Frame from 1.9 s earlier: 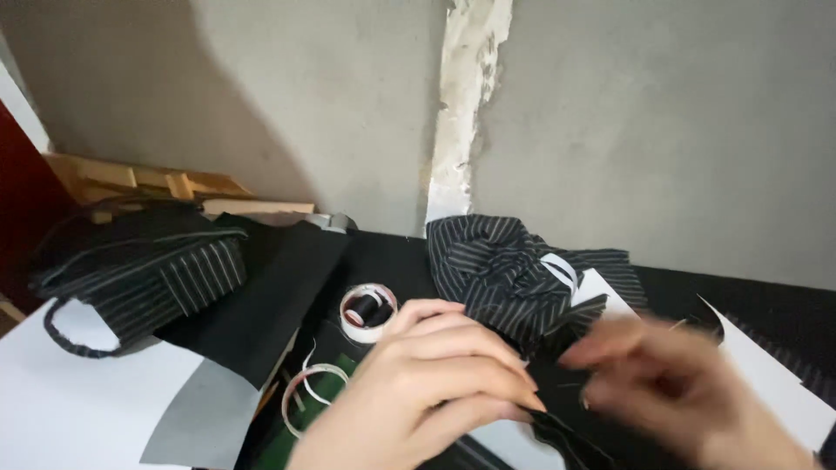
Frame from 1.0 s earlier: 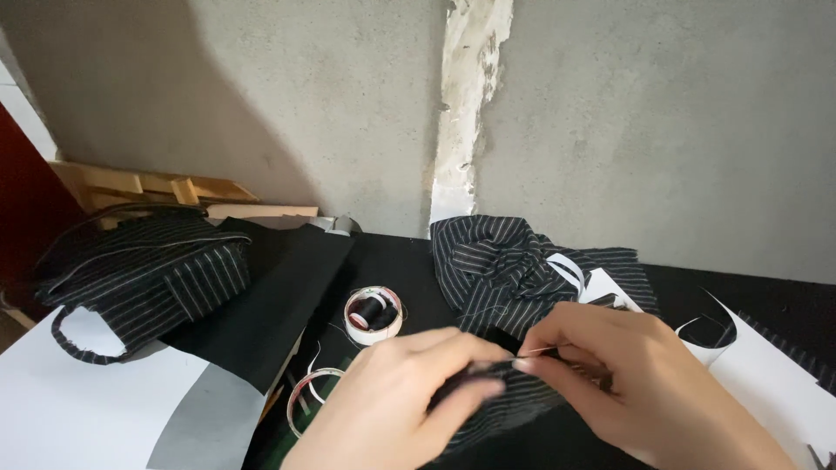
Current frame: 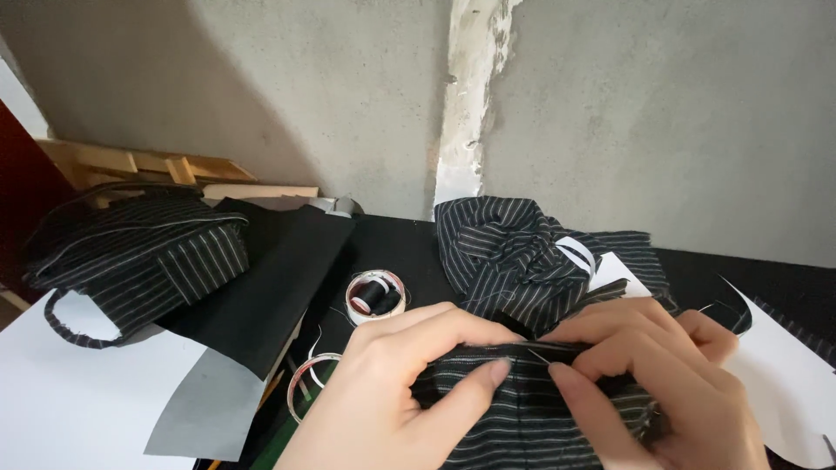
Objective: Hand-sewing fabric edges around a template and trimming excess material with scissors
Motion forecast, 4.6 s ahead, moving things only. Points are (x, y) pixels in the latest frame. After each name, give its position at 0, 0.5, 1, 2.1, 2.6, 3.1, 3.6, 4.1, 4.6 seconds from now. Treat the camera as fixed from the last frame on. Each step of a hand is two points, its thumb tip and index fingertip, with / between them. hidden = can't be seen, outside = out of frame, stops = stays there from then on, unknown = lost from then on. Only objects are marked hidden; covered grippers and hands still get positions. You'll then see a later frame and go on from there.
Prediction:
pinstriped fabric piece with white template: (525, 409) (523, 414) (521, 388) (533, 377) (551, 388) (555, 421) (568, 440) (486, 444) (500, 407)
sewing needle with black thread: (538, 356) (535, 357) (522, 342) (528, 328) hidden hidden hidden hidden hidden
left hand: (504, 359)/(525, 343) (520, 370)/(519, 355) (503, 349)/(503, 343) (516, 351)/(515, 363) (523, 365)/(518, 366) (506, 363)/(507, 358) (524, 400)/(523, 391) (533, 447)/(530, 350) (504, 366)/(505, 366)
right hand: (553, 368)/(577, 399) (553, 368)/(571, 401) (543, 330)/(551, 368) (547, 347)/(552, 375) (665, 249)/(686, 249) unknown

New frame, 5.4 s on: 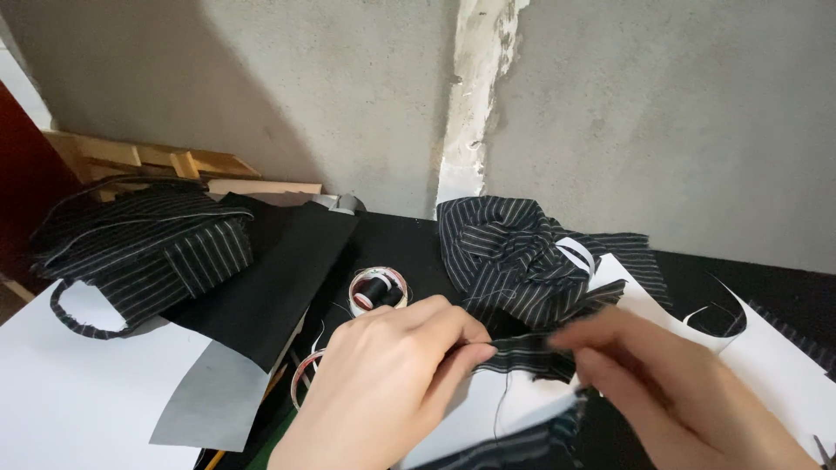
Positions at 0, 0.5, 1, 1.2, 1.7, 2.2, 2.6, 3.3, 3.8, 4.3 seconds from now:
pinstriped fabric piece with white template: (503, 402) (510, 401) (499, 394) (511, 401) (510, 402) (502, 404) (513, 376) (528, 365) (543, 372) (542, 355)
sewing needle with black thread: hidden (539, 359) (512, 386) (521, 377) (521, 371) (519, 360) (521, 344) (525, 330) (533, 344) (525, 320)
left hand: (486, 350)/(472, 350) (478, 358)/(467, 362) (471, 354)/(466, 359) (483, 367)/(475, 368) (484, 370)/(473, 372) (499, 365)/(483, 357) (511, 344)/(493, 350) (511, 308)/(490, 357) (492, 340)/(521, 360) (514, 300)/(523, 345)
right hand: (585, 357)/(547, 352) (565, 369)/(568, 373) (533, 375)/(540, 396) (536, 368)/(555, 402) (533, 367)/(548, 404) (534, 359)/(547, 397) (537, 331)/(542, 376) (534, 326)/(539, 339) (534, 350)/(549, 376) (541, 343)/(545, 374)

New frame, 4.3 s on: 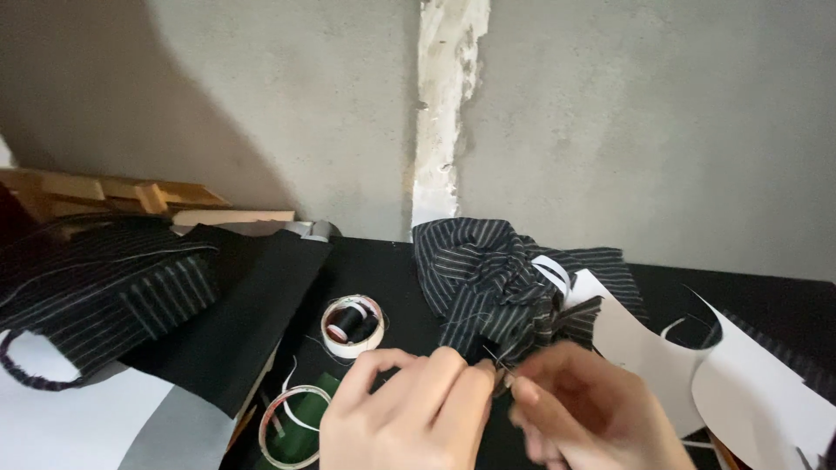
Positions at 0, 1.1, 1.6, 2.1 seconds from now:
pinstriped fabric piece with white template: (500, 411) (515, 428) (507, 450) outside
sewing needle with black thread: (496, 359) (514, 377) hidden hidden
left hand: (470, 355)/(483, 398) (497, 394)/(489, 412) (496, 406)/(482, 405) (500, 425)/(490, 416)
right hand: (512, 382)/(518, 415) (518, 353)/(494, 370) (631, 262)/(622, 272) (794, 267)/(787, 268)

